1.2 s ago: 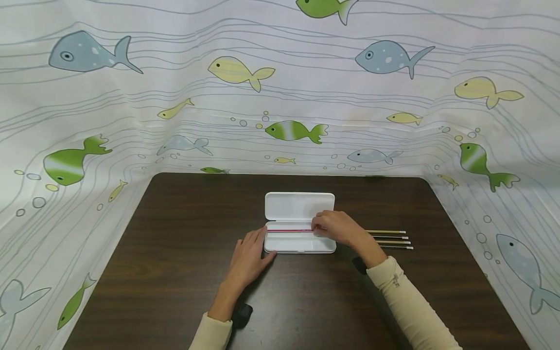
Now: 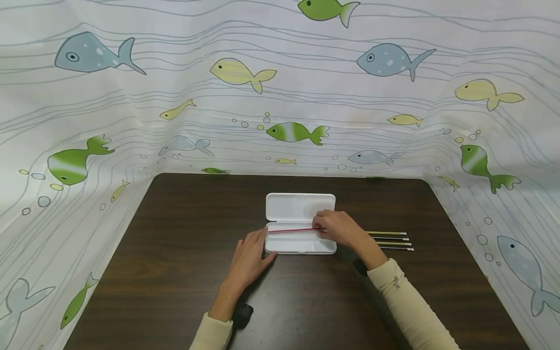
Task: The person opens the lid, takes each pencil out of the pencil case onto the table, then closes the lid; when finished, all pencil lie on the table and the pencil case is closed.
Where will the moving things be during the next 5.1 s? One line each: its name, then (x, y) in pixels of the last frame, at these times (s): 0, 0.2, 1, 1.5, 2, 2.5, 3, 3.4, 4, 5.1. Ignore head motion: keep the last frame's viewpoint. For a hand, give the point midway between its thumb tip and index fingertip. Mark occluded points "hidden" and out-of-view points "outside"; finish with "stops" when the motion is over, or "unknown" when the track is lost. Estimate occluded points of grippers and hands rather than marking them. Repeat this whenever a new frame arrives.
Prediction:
red pencil: (297, 230) (301, 233) (345, 235) (383, 237) (391, 239) (391, 237) (388, 239) (392, 243) stops
right hand: (313, 233) (316, 233) (357, 235) (390, 241) (400, 243) (396, 244) (395, 244) (391, 240) (350, 214) (327, 210)

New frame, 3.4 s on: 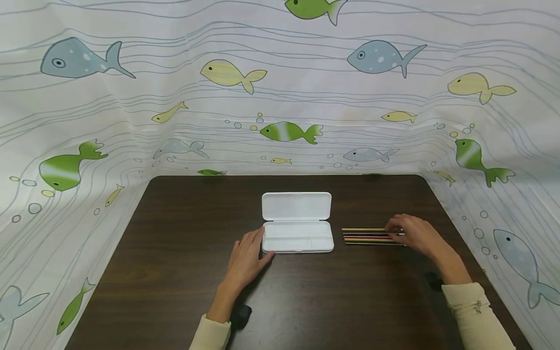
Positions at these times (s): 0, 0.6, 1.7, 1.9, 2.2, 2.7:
white pencil case with hinged lid: (297, 222) (297, 222) (297, 223) (297, 226) (297, 233) hidden
right hand: (387, 236) (345, 211) (322, 208) (323, 217) (323, 232) unknown

